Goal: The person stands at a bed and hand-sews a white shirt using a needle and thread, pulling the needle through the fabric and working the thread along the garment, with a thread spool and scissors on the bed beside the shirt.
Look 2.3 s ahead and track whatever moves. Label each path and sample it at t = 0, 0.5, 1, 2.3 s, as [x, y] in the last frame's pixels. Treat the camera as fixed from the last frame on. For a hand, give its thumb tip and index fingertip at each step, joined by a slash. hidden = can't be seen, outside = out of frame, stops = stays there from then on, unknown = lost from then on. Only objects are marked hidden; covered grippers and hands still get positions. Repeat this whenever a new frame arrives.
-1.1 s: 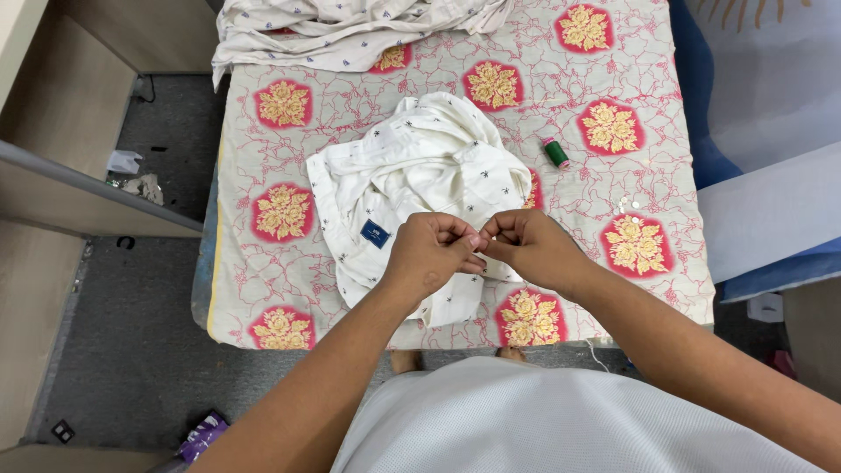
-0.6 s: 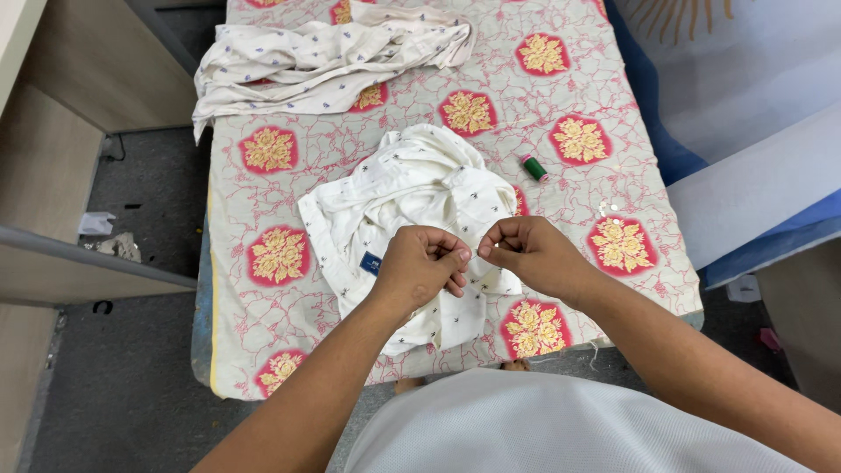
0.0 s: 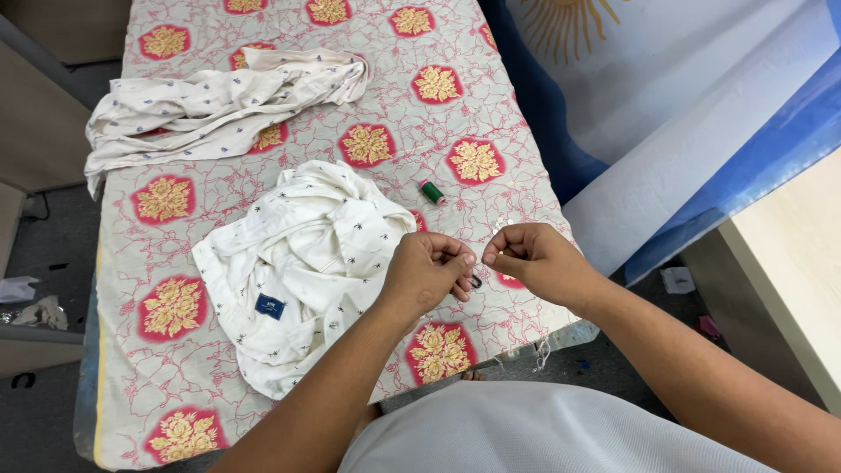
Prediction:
sewing needle with thread: [478, 260] [450, 259] [386, 269] [412, 249]
left hand: [471, 257]/[472, 262] [440, 261]/[441, 265] [382, 270]/[386, 276] [394, 249]/[398, 251]
right hand: [486, 260]/[483, 265] [457, 262]/[455, 267] [389, 272]/[387, 276] [435, 251]/[436, 259]

